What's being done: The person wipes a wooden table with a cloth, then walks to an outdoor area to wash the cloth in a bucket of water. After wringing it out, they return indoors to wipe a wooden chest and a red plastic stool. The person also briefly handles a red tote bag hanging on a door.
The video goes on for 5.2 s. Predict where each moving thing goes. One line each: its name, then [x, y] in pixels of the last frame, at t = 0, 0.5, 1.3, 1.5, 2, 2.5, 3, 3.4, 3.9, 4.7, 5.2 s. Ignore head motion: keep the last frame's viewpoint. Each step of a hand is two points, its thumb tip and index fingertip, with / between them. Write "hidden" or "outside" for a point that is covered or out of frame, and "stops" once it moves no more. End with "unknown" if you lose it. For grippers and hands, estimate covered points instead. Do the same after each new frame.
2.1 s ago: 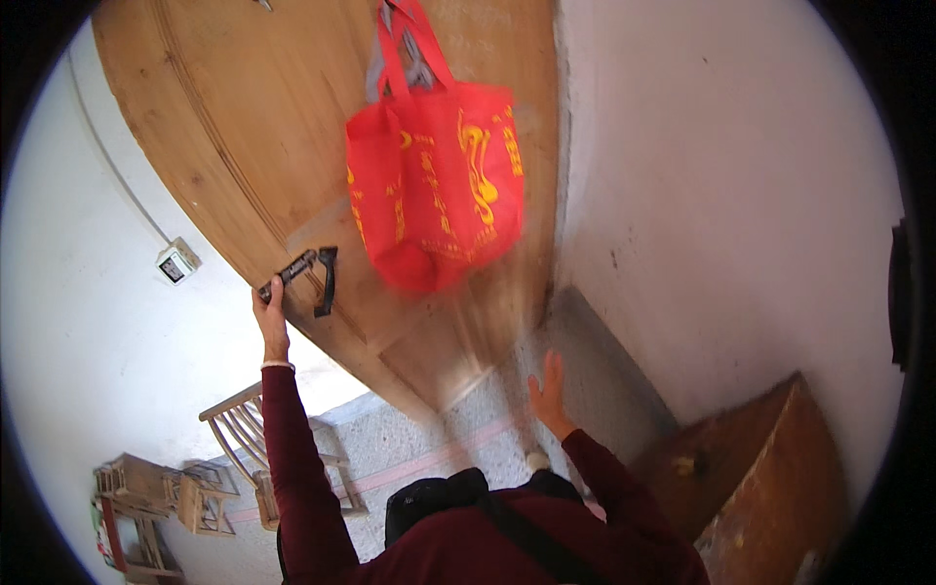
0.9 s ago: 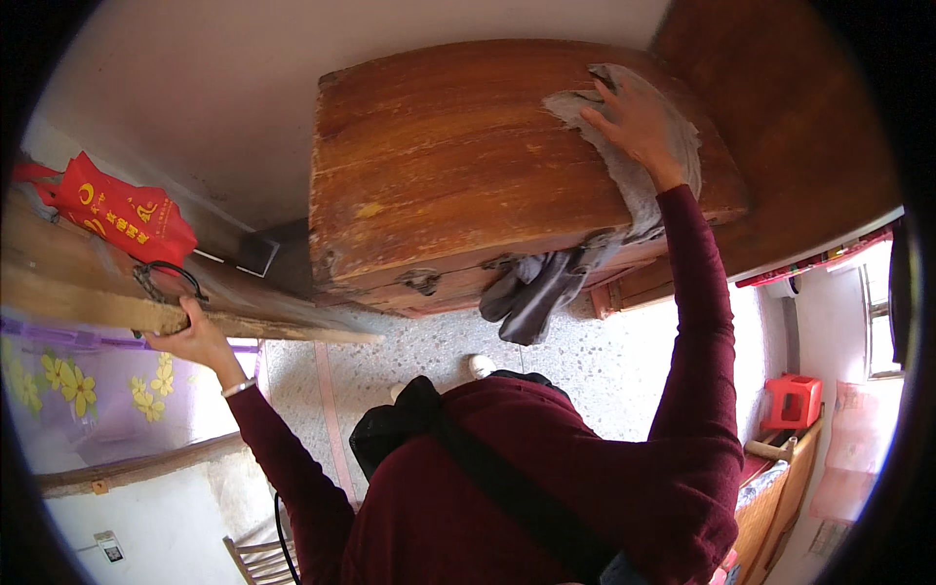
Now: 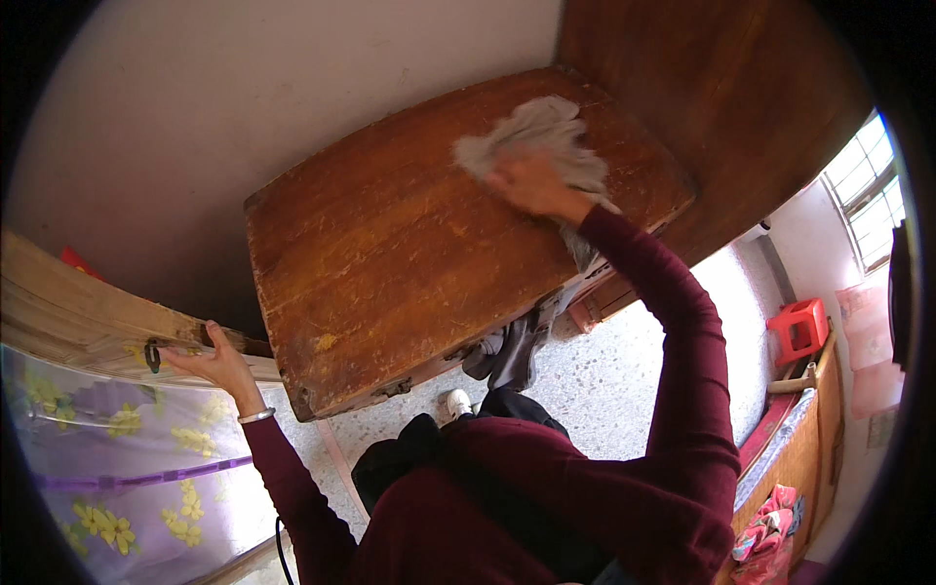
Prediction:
wooden door: [124, 333] [137, 315] [156, 346] [156, 346] [156, 346] [156, 346] hidden hidden hidden hidden hidden
grey cleaning cloth: [541, 154] [525, 103] [654, 173] [600, 196] [342, 331] [471, 313] [659, 410] [724, 431] [767, 377] [825, 357] [824, 342]
left hand: [206, 321]/[159, 350] [237, 341]/[188, 338] [287, 348]/[262, 323] [293, 354]/[267, 330] [236, 367]/[254, 328] [320, 356]/[299, 321] [647, 408]/[655, 374] [737, 426]/[739, 417] [772, 364]/[772, 355] [826, 338]/[825, 335] [829, 305]/[827, 303]
right hand: [492, 180]/[490, 158] [502, 102]/[508, 85] [644, 191]/[642, 170] [572, 232]/[564, 203] [329, 407]/[303, 387] [489, 361]/[481, 338] [655, 398]/[644, 382] [710, 442]/[720, 421] [758, 396]/[759, 396] [825, 365]/[823, 363] [828, 344]/[826, 342]

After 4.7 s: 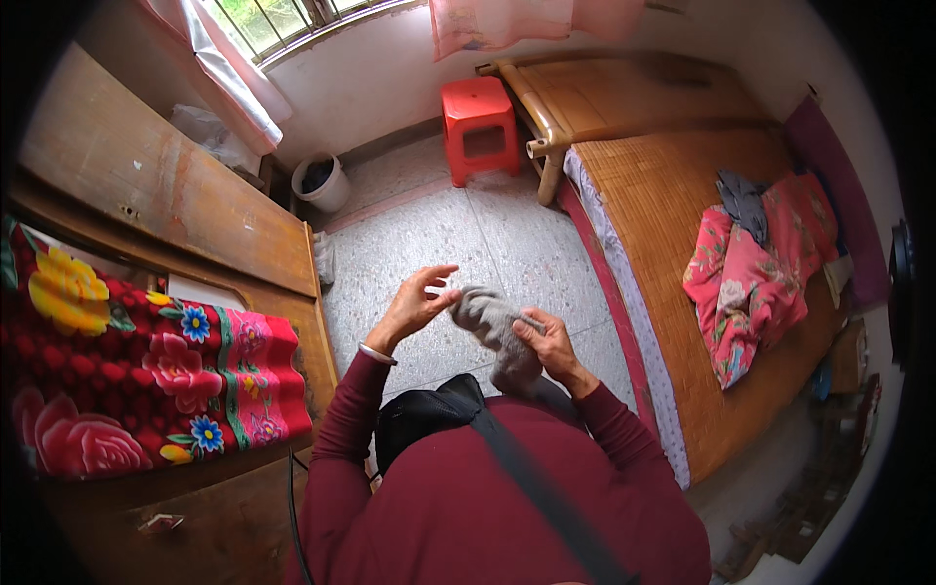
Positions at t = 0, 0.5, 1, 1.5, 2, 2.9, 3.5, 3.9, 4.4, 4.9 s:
grey cleaning cloth: [497, 329] [487, 214] [474, 160] [490, 80] [492, 125] [432, 94] [437, 90] [462, 49] [515, 70] [514, 48]
red plastic stool: [480, 127] [480, 127] [480, 127] [480, 127] [480, 127] [432, 143] [425, 134] [460, 136] [473, 112] [484, 109]
left hand: [461, 296]/[458, 273] [413, 188]/[414, 179] [380, 124]/[384, 120] [367, 109]/[370, 105] [372, 112]/[371, 114] [376, 90]/[390, 103] [391, 79]/[407, 87] [427, 66]/[438, 76] [460, 53]/[456, 68] [484, 68]/[479, 79]
right hand: [515, 329]/[509, 326] [496, 190]/[491, 190] [494, 138]/[491, 140] [472, 86]/[482, 84] [491, 128]/[495, 147] [440, 100]/[438, 108] [434, 99]/[465, 89] [465, 60]/[473, 46] [500, 68]/[513, 67] [500, 50]/[501, 47]

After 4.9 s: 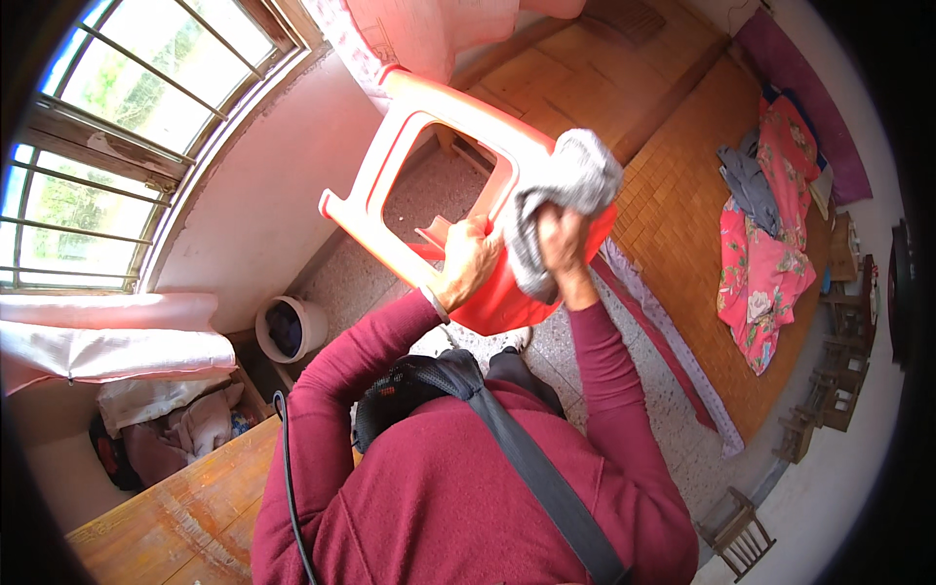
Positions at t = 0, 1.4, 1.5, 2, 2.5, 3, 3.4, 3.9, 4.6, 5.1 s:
grey cleaning cloth: [563, 190] [596, 182] [596, 190] [636, 324] [648, 350] [622, 280] [519, 273] [507, 251] [509, 268] [459, 276]
red plastic stool: [461, 197] [539, 270] [540, 267] [544, 245] [555, 250] [486, 253] [451, 222] [414, 211] [405, 219] [370, 253]
left hand: [504, 220]/[500, 238] [574, 321]/[534, 314] [573, 319]/[533, 315] [582, 309]/[544, 310] [562, 283]/[531, 293] [433, 201]/[454, 214] [399, 202]/[427, 207] [363, 199]/[390, 196] [336, 209]/[363, 204] [292, 271]/[312, 264]
right hand: [539, 202]/[534, 186] [584, 132]/[580, 129] [588, 149]/[585, 144] [657, 325]/[656, 296] [666, 304]/[651, 297] [636, 270]/[646, 241] [491, 294]/[511, 254] [478, 263]/[500, 244] [517, 233]/[499, 238] [466, 257]/[453, 249]

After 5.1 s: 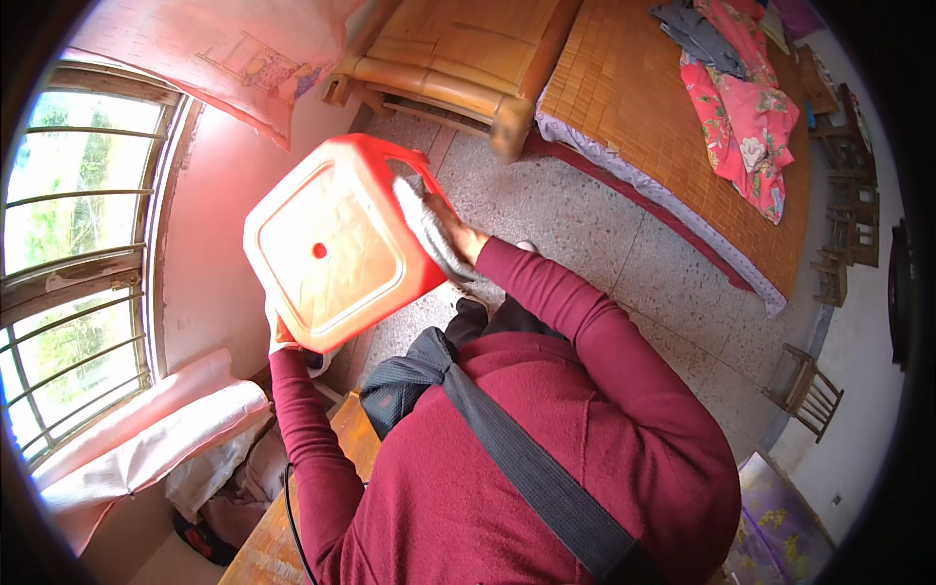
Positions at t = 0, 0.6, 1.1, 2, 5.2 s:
grey cleaning cloth: [427, 227] [388, 286] [423, 277] [452, 228] [665, 409]
red plastic stool: [344, 241] [375, 236] [377, 228] [414, 233] [514, 234]
left hand: [273, 293]/[289, 278] [262, 281]/[260, 268] [277, 291]/[278, 279] [338, 332]/[339, 323] unknown
right hand: [425, 206]/[411, 204] [362, 292]/[377, 280] [388, 305]/[398, 287] [444, 211]/[441, 214] [676, 427]/[680, 414]

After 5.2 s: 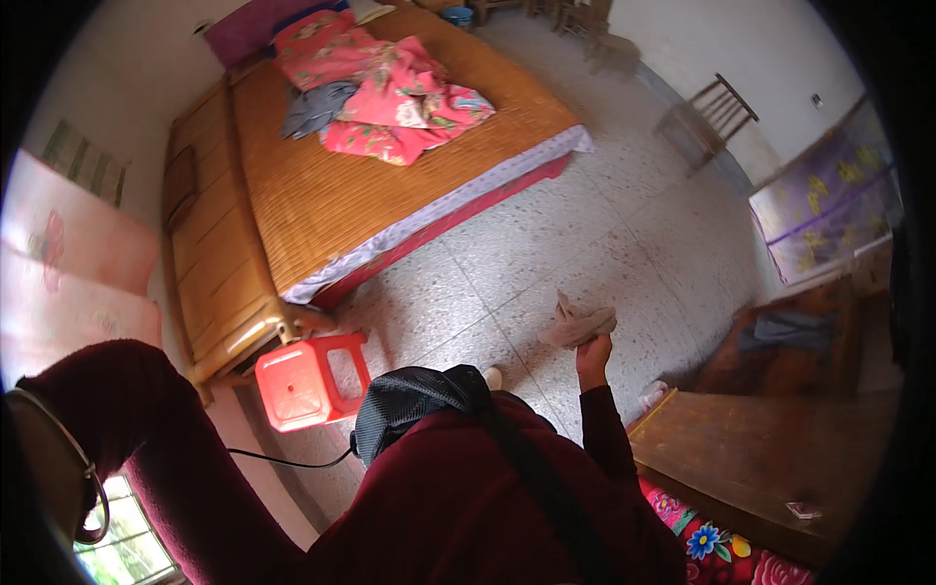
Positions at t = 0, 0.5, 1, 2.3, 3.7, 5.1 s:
grey cleaning cloth: [579, 325] [586, 314] [517, 207] [619, 137] [806, 199] [843, 209]
right hand: [607, 320]/[597, 308] [614, 304]/[589, 293] [527, 186]/[506, 188] [650, 148]/[638, 138] [796, 208]/[796, 211] [844, 209]/[846, 209]

